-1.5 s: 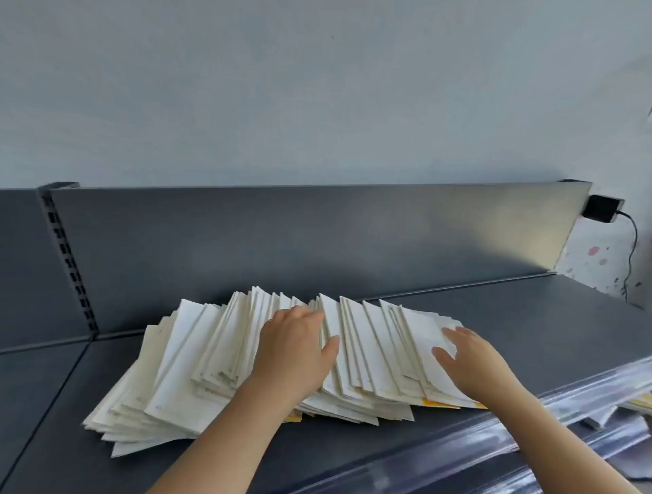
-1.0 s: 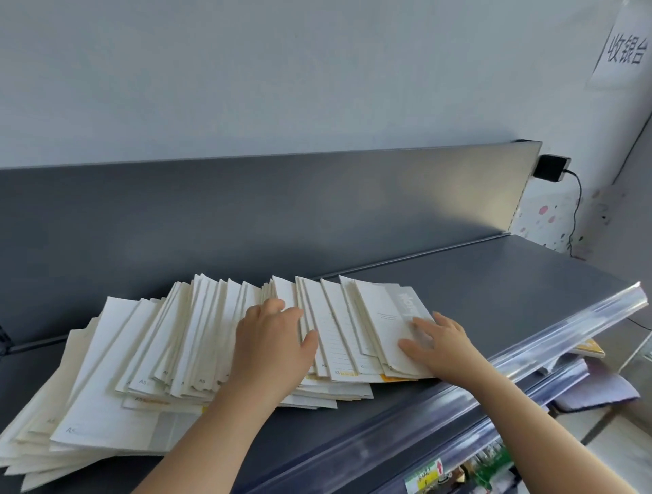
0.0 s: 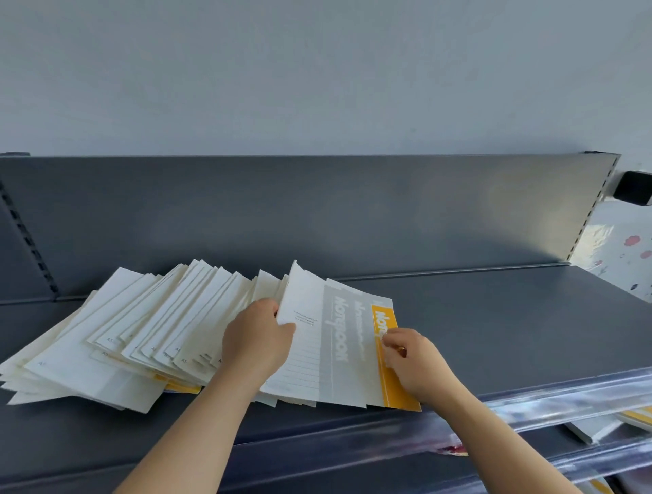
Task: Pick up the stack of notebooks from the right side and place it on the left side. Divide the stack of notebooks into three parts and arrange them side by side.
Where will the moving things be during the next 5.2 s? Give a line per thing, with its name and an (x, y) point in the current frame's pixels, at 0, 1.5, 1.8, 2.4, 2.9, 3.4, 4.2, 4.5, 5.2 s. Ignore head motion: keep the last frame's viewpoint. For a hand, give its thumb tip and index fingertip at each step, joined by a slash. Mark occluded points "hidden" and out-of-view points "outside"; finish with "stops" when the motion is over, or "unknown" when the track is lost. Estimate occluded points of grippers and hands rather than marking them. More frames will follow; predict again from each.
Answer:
grey-striped notebook stack: (326, 341) outside outside outside outside outside outside outside outside
left hand: (287, 316)/(278, 327) outside outside outside outside outside outside outside outside
right hand: (389, 342)/(385, 354) outside outside outside outside outside outside outside outside

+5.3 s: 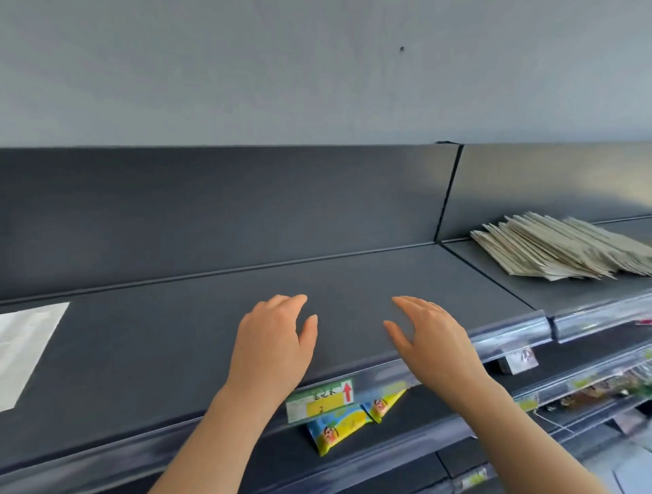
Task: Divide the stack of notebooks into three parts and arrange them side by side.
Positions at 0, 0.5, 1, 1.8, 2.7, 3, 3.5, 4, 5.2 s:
orange-striped notebook: hidden (646, 249) (646, 249) (646, 249) (614, 244) (604, 241) (604, 239) (612, 238) (507, 270)
grey-striped notebook stack: hidden hidden hidden hidden outside outside outside outside (539, 254)
left hand: (313, 307)/(307, 283) (552, 272)/(534, 255) (581, 245)/(565, 242) (650, 234)/(632, 231) (629, 237)/(611, 229) (612, 233)/(607, 231) (608, 235)/(599, 233) (617, 234)/(609, 227) (503, 279)/(504, 267)
right hand: (385, 316)/(392, 289) (618, 292)/(619, 277) (639, 264)/(639, 253) outside outside/(651, 253) outside outside outside/(649, 241) (526, 263)/(520, 246)

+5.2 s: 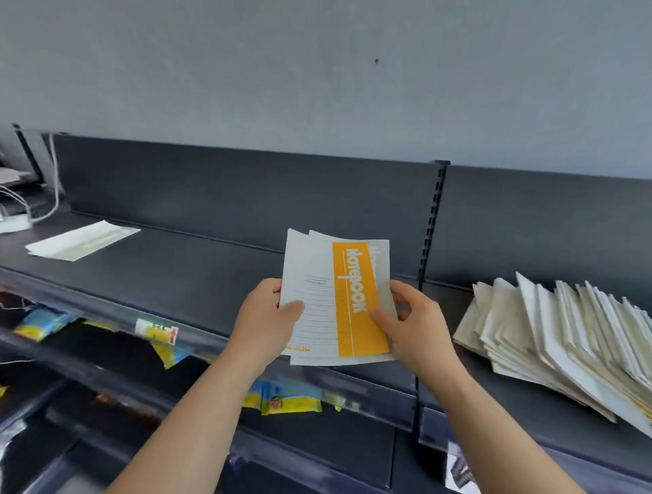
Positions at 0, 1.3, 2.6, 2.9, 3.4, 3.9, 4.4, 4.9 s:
orange-striped notebook: (331, 298) (148, 251) (143, 255) stops
grey-striped notebook stack: (375, 295) (193, 252) (213, 268) (212, 269) (217, 263) stops
left hand: (299, 299)/(304, 287) (119, 259)/(129, 241) (138, 260)/(131, 248) (138, 260)/(130, 247) (130, 238)/(140, 231) (178, 250)/(197, 240) (317, 308)/(332, 294) (487, 324)/(491, 318)
right hand: (373, 305)/(377, 283) (174, 250)/(182, 244) (210, 266)/(214, 255) (212, 268)/(215, 258) (201, 259)/(222, 247) (232, 286)/(255, 270) (385, 374)/(418, 351) (597, 407)/(637, 387)

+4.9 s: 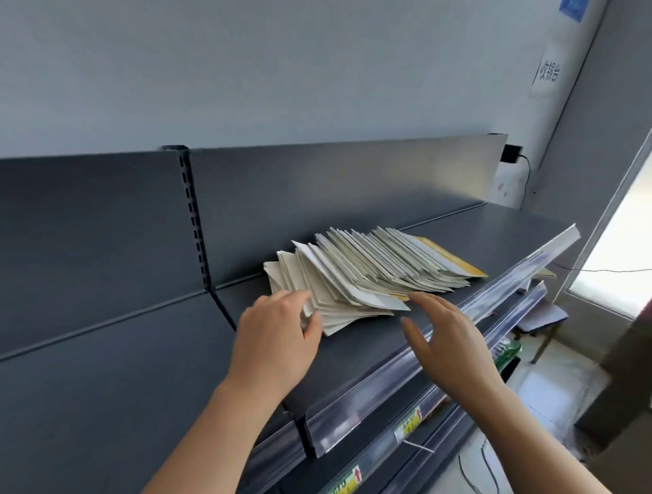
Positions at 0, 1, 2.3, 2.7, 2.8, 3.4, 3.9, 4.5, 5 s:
orange-striped notebook: (440, 257) (436, 248) (422, 252) (422, 242) (421, 239) (369, 241) (106, 403) hidden outside
grey-striped notebook stack: hidden (448, 242) (445, 254) (437, 244) (434, 236) (382, 220) (187, 314) outside outside
left hand: (319, 305)/(313, 297) (432, 245)/(419, 253) (399, 249)/(395, 248) (401, 243)/(395, 235) (401, 241)/(396, 232) (338, 258)/(332, 244) outside unknown
right hand: (403, 318)/(407, 289) (454, 264)/(439, 259) (460, 261)/(440, 257) (450, 249)/(437, 248) (444, 244)/(433, 239) (389, 239)/(381, 237) (210, 340)/(180, 323) outside outside

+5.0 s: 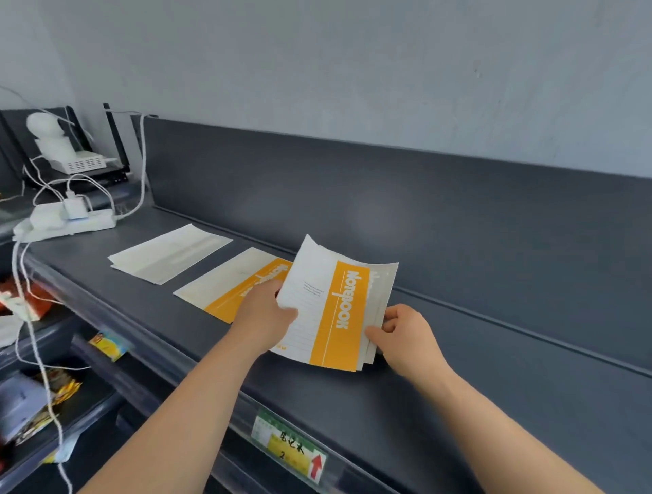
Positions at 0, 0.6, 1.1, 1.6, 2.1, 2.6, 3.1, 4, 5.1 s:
orange-striped notebook: (321, 306) (307, 301) (250, 258) (233, 277) stops
grey-striped notebook stack: (377, 306) (356, 312) (330, 306) stops
left hand: (294, 305)/(302, 290) (283, 292)/(292, 279) (229, 250)/(233, 239) (220, 270)/(223, 263) (217, 250)/(230, 237) (303, 297)/(323, 283) outside unknown
right hand: (369, 325)/(375, 318) (344, 319)/(355, 332) (280, 274)/(308, 266) (249, 282)/(261, 287) (267, 280)/(282, 272) (367, 352)/(395, 338) outside unknown

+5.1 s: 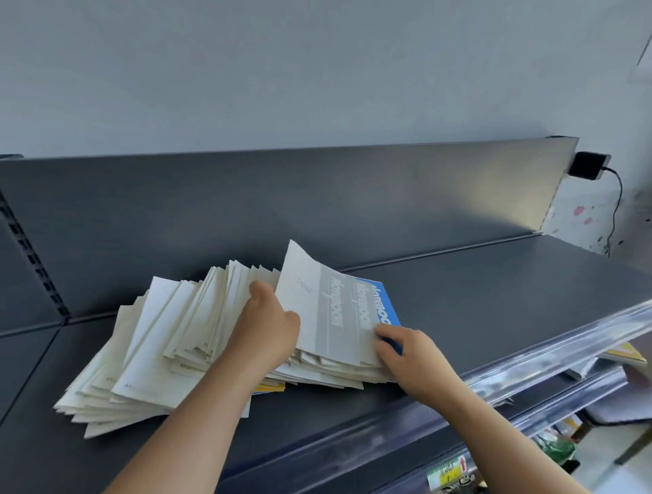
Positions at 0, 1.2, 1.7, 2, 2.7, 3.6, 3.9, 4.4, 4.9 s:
grey-striped notebook: (324, 309) (126, 313) outside outside outside hidden hidden hidden hidden
left hand: (284, 307)/(277, 298) (54, 358)/(57, 321) outside unknown
right hand: (383, 343)/(389, 355) (179, 326)/(184, 295) outside outside outside unknown

